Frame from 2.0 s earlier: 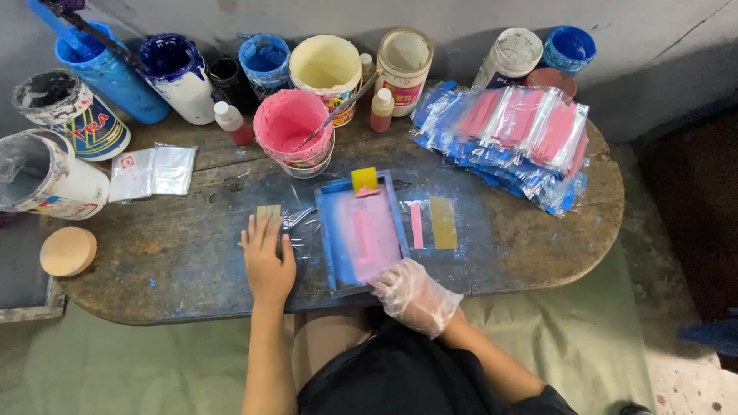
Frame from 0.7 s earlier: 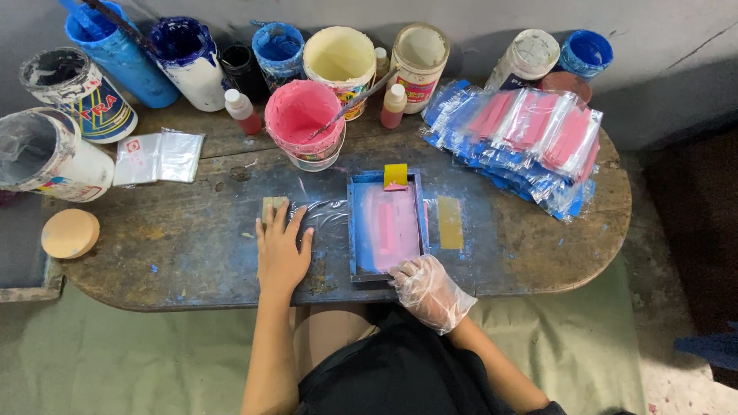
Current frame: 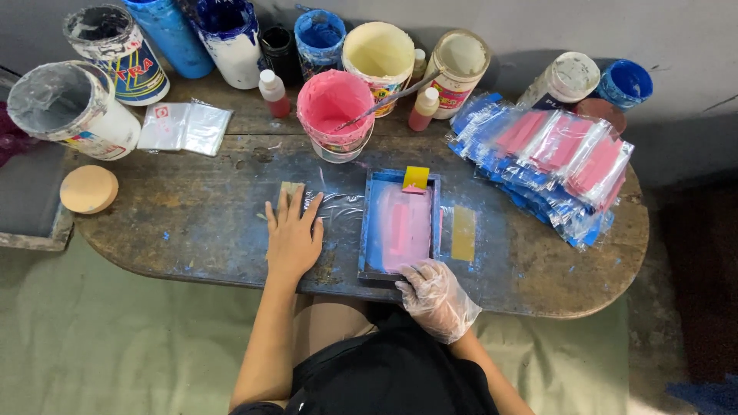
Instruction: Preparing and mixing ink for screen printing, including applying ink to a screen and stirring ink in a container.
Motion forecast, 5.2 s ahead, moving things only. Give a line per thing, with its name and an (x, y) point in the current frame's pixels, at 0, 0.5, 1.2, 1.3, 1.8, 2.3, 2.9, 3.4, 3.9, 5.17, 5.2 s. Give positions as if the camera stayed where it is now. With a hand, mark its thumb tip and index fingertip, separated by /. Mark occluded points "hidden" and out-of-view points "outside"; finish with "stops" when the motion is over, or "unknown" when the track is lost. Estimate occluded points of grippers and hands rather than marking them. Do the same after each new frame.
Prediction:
small yellow squeegee: (415, 179) (415, 179) (415, 179) (410, 182) (392, 200) (406, 210) (397, 211) (394, 246) (390, 257) (395, 228) (394, 222)
left hand: (319, 217)/(320, 195) (326, 219)/(314, 190) (368, 273)/(372, 205) (368, 271)/(371, 207) stops
right hand: (399, 282)/(399, 270) (444, 273)/(435, 264) (434, 173)/(425, 159) (426, 174)/(418, 163) (416, 204)/(409, 204) (423, 221)/(421, 214) (414, 233)/(412, 223) (417, 267)/(414, 258) (398, 258)/(393, 266) (405, 236)/(401, 232) (408, 229)/(402, 224)

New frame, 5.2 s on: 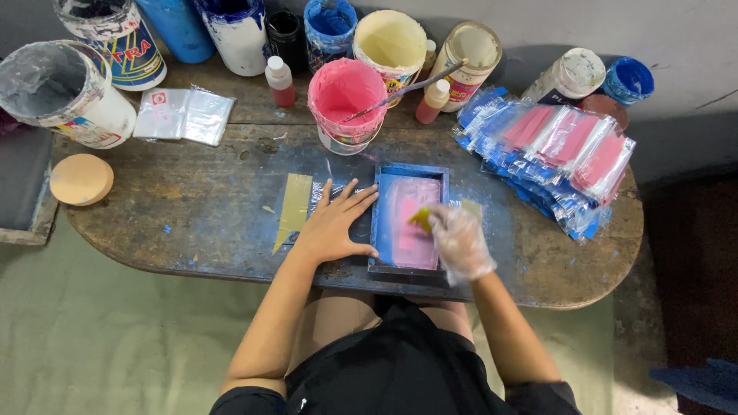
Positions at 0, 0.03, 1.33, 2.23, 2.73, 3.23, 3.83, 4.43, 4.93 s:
blue screen printing frame: (409, 219) (409, 220) (412, 221) (415, 219) (426, 207) (496, 194) (485, 199) (451, 200) (364, 210)
small yellow squeegee: (421, 218) (421, 211) (367, 163) stops
left hand: (381, 258)/(379, 197) (381, 258)/(378, 197) (370, 220)/(371, 191) (372, 220)/(375, 189) (371, 221)/(375, 190) (387, 230)/(388, 203) (427, 261)/(427, 230) (357, 224)/(355, 195) (307, 214)/(311, 193)
right hand: (414, 228)/(409, 224) (417, 220)/(410, 215) (396, 280)/(393, 265) (405, 272)/(401, 264) (419, 268)/(407, 255) (485, 256)/(476, 244) (473, 259)/(467, 245) (443, 262)/(434, 249) (359, 267)/(351, 256)

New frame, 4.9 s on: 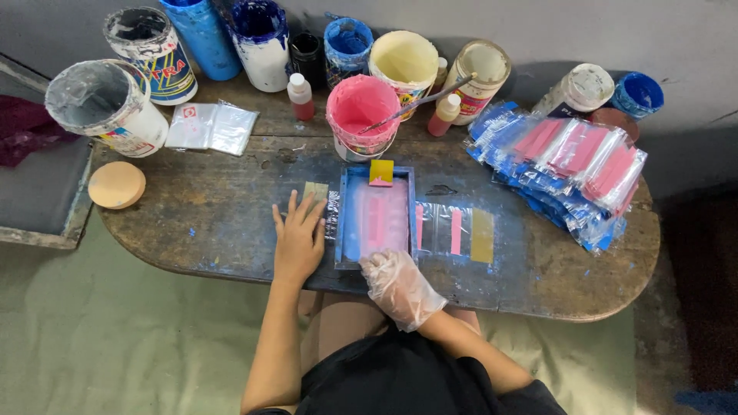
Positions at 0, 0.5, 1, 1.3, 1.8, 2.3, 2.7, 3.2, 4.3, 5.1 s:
small yellow squeegee: (381, 173) (381, 173) (381, 173) (381, 173) (382, 175) (375, 226) (386, 191) (364, 234) (368, 254) (385, 215)
left hand: (322, 221)/(326, 201) (330, 222)/(331, 204) (340, 228)/(335, 202) (339, 229)/(335, 200) stops
right hand: (371, 274)/(363, 264) (363, 275)/(357, 258) (358, 279)/(356, 262) (399, 228)/(388, 219) (393, 171)/(395, 166) (396, 216)/(393, 215) (394, 199)/(393, 196) (384, 236)/(384, 233) (386, 247)/(388, 248) (401, 225)/(404, 231)

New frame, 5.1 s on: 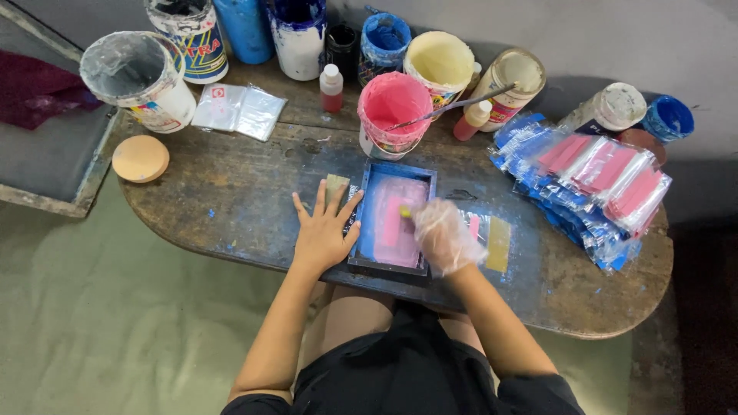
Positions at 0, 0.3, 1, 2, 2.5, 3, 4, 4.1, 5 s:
blue screen printing frame: (393, 217) (394, 215) (395, 220) (396, 219) (396, 216) (388, 209) (332, 211) (333, 212) (391, 214)
small yellow squeegee: (406, 212) (395, 258) (405, 175) (415, 171) stops
left hand: (358, 223)/(362, 193) (358, 222)/(362, 193) (358, 224)/(363, 193) (360, 245)/(343, 203) (356, 238)/(347, 203) (345, 234)/(334, 197) (289, 239)/(275, 205) (290, 240)/(276, 206) (352, 241)/(337, 208)
right hand: (417, 224)/(420, 230) (416, 264)/(415, 271) (415, 174)/(414, 165) (450, 244)/(456, 229) (446, 249)/(455, 233) (446, 247)/(454, 231) (451, 245)/(462, 230) (447, 245)/(449, 232) (394, 277)/(394, 270)

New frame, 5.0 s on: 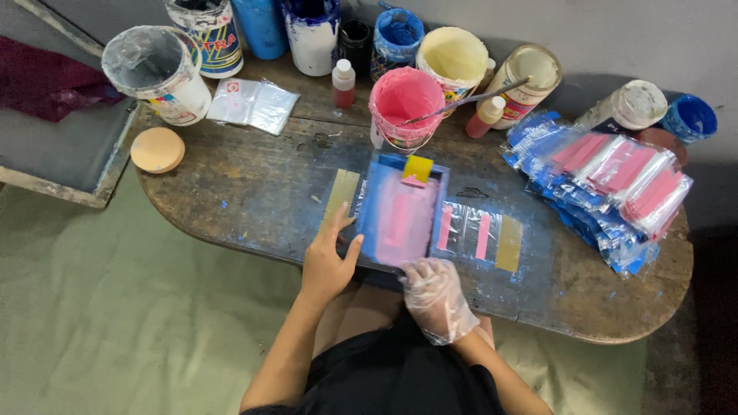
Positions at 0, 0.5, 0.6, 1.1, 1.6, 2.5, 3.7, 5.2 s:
blue screen printing frame: (400, 212) (463, 208) (467, 207) (407, 216) (364, 208) stops
small yellow squeegee: (416, 171) (416, 171) (416, 171) (416, 171) (416, 171) (416, 171) (373, 167) (359, 209)
left hand: (361, 238)/(347, 205) (368, 225)/(371, 199) (367, 225)/(371, 200) (327, 208)/(331, 190) (281, 207)/(287, 195) (324, 208)/(326, 197) (327, 213)/(332, 186) (326, 212)/(333, 184)
right hand: (402, 276)/(402, 268) (448, 289)/(456, 264) (470, 276)/(461, 262) (411, 275)/(408, 268) (372, 274)/(372, 261) (368, 267)/(371, 260) (387, 170)/(386, 171) (375, 191)/(383, 195)

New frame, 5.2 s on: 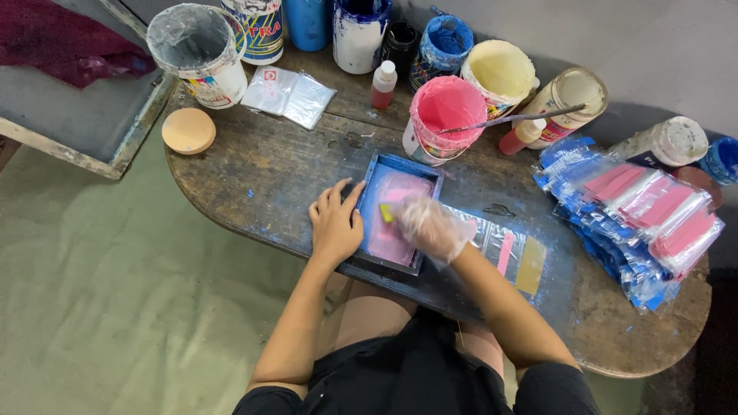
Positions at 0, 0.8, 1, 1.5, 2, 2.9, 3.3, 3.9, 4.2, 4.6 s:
small yellow squeegee: (386, 212) (382, 230) (391, 211) (381, 223) (410, 193) (382, 234) (396, 226) (385, 239) (396, 220) (372, 245)
right hand: (403, 195)/(410, 200) (395, 229)/(399, 228) (403, 210)/(407, 212) (391, 218)/(398, 224) (406, 196)/(415, 207) (407, 236)/(412, 245) (419, 230)/(424, 236) (404, 253)/(406, 255) (403, 239)/(404, 239) (391, 255)/(392, 253)

